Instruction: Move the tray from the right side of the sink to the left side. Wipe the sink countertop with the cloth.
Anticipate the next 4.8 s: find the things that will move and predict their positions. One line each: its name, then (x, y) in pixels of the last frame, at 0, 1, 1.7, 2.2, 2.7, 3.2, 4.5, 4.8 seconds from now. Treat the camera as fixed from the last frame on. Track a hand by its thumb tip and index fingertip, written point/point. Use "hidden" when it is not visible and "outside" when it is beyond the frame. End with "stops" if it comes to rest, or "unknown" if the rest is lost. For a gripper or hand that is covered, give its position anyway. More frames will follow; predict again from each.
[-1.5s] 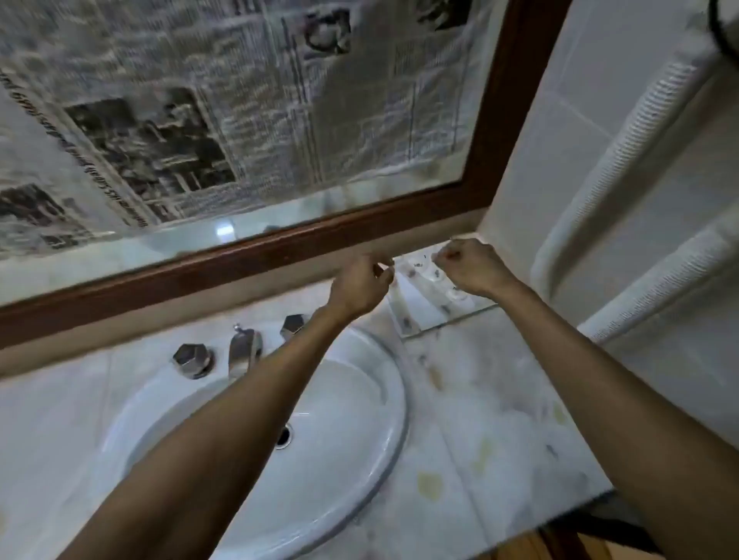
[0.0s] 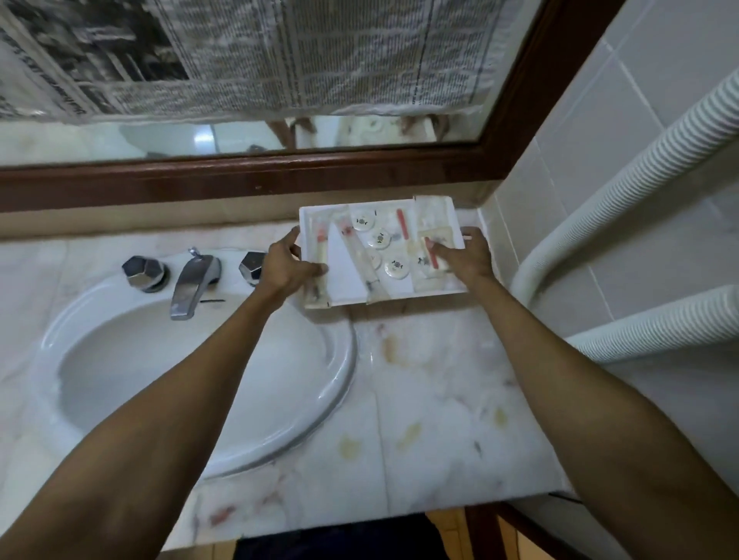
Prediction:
white tray of toiletries: (382, 252) outside outside outside outside outside outside outside
left hand: (325, 269)/(310, 232) outside outside outside outside outside outside outside
right hand: (426, 242)/(453, 234) (35, 348)/(76, 294) outside outside outside outside outside outside

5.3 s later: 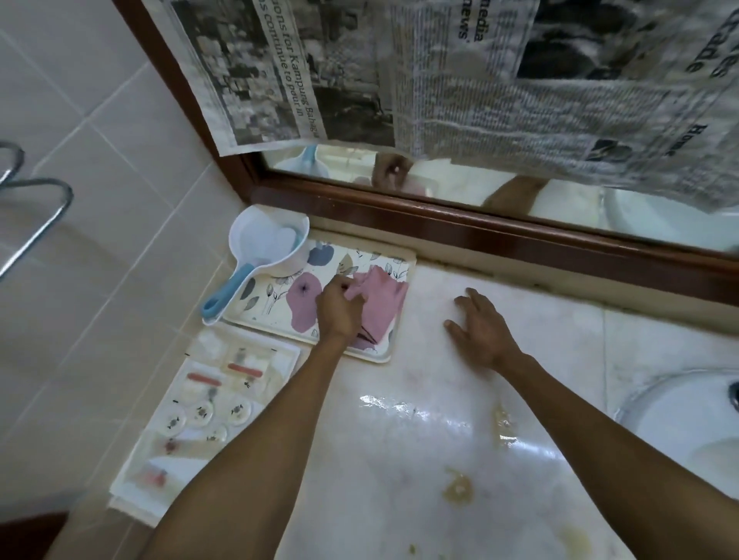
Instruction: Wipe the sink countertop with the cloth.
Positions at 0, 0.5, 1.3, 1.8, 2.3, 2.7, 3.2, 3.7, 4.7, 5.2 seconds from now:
pink cloth: (376, 303) (504, 325) (452, 293) (548, 347) (553, 328) (536, 327) (570, 459) (500, 378) (492, 361) (436, 379)
left hand: (361, 297)/(357, 289) (499, 310)/(499, 262) (462, 311)/(459, 281) (566, 376)/(589, 359) (582, 352)/(585, 323) (564, 346)/(571, 315) (590, 502)/(612, 474) (514, 403)/(524, 371) (524, 386)/(510, 348) (452, 392)/(457, 358)
right hand: (450, 322)/(460, 303) (559, 342)/(575, 327) (621, 372)/(631, 360) (649, 380)/(641, 363) (672, 385)/(687, 376) (678, 393)/(686, 376) (668, 425)/(683, 401) (655, 430)/(679, 408) (639, 433)/(635, 405) (557, 400)/(563, 380)

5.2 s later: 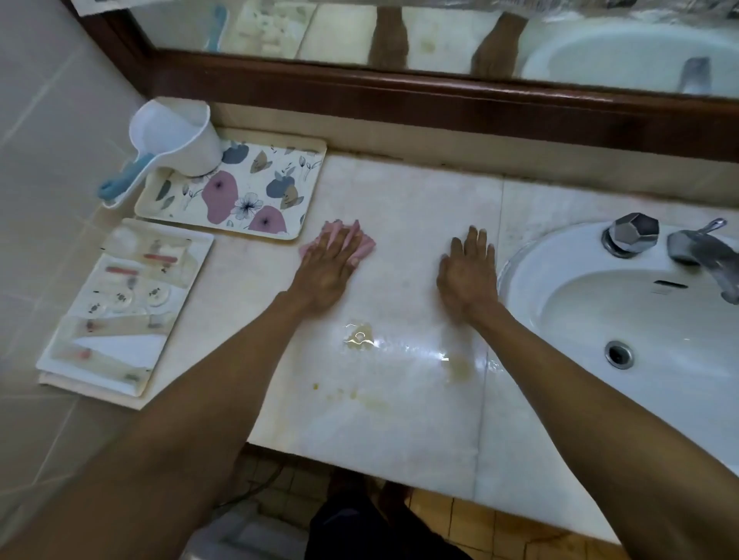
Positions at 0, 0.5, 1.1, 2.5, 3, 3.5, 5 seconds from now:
pink cloth: (338, 245) (298, 273) (237, 294) (330, 410) (341, 391) (358, 400) (317, 307)
left hand: (353, 255)/(358, 225) (317, 284)/(318, 253) (260, 300)/(256, 273) (360, 404)/(350, 374) (374, 399)/(357, 364) (384, 412)/(372, 373) (343, 311)/(326, 284)
right hand: (450, 256)/(460, 242) (414, 268)/(434, 247) (372, 270)/(385, 244) (389, 284)/(393, 255) (400, 289)/(395, 259) (400, 290)/(395, 259) (478, 296)/(471, 273)

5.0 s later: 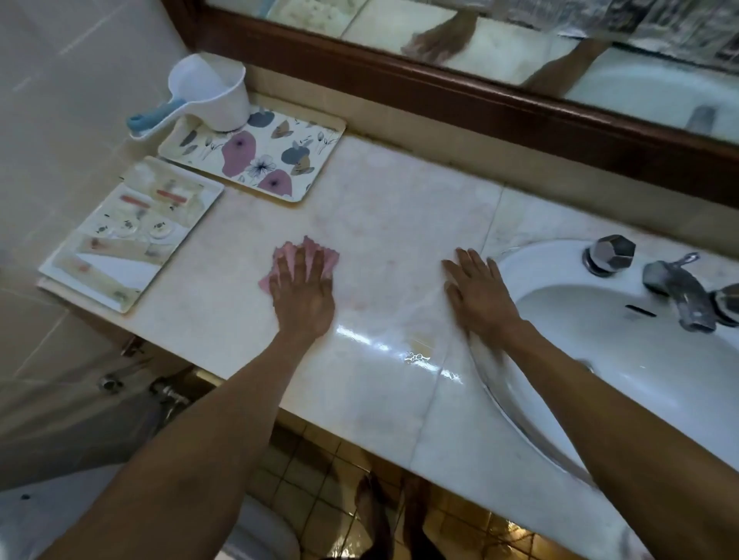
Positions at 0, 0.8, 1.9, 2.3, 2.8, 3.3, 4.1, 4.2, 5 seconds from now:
pink cloth: (300, 267) (399, 299) (309, 323) (450, 414) (525, 471) outside outside outside outside
left hand: (323, 274)/(313, 248) (417, 320)/(419, 280) (325, 341)/(328, 308) (475, 441)/(478, 396) (535, 502)/(553, 462) outside outside outside outside
right hand: (451, 283)/(450, 263) (499, 306)/(507, 282) (493, 325)/(500, 301) (497, 337)/(504, 308) (657, 478)/(644, 489) outside outside outside outside

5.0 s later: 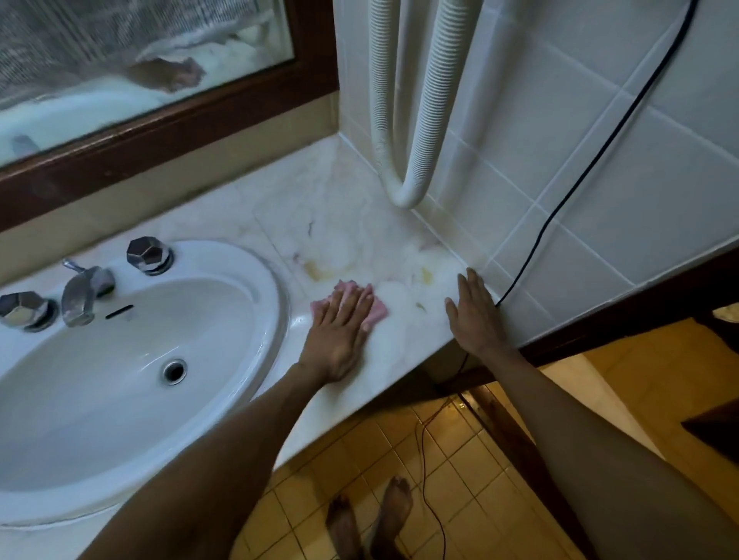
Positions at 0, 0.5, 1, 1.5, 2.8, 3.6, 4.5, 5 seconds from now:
pink cloth: (349, 307) (347, 291) (373, 260) (374, 262) (305, 245) (340, 271) (227, 202) (271, 173)
left hand: (365, 323)/(368, 293) (363, 305)/(361, 277) (393, 270)/(385, 247) (387, 282)/(393, 258) (324, 252)/(303, 234) (354, 286)/(359, 256) (244, 207)/(232, 189) (289, 179)/(283, 160)
right hand: (450, 298)/(465, 275) (448, 294)/(458, 270) (463, 312)/(474, 288) (473, 314)/(478, 293) (398, 263)/(406, 244) (398, 262)/(404, 242) (327, 202)/(336, 186) (326, 201)/(334, 184)

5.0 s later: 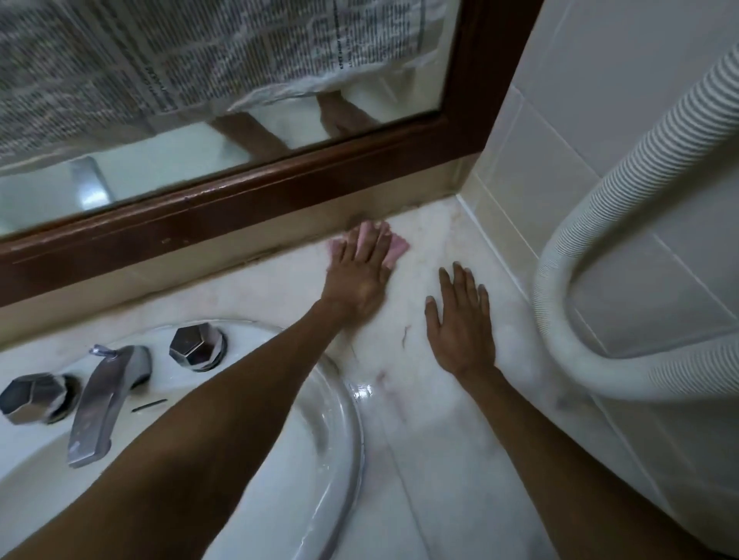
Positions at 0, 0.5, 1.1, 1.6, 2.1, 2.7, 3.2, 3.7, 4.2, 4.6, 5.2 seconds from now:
pink cloth: (368, 247) (392, 235) (423, 224) (450, 267) (439, 343) outside outside outside outside outside outside
left hand: (390, 261)/(385, 230) (416, 243)/(412, 218) (441, 238)/(451, 214) (461, 287)/(481, 267) (466, 368)/(464, 327) outside outside outside outside outside outside
right hand: (434, 300)/(447, 273) (437, 297)/(449, 272) (452, 302)/(471, 279) (481, 347)/(504, 323) (497, 401)/(514, 371) (454, 541)/(464, 489) outside outside outside outside outside

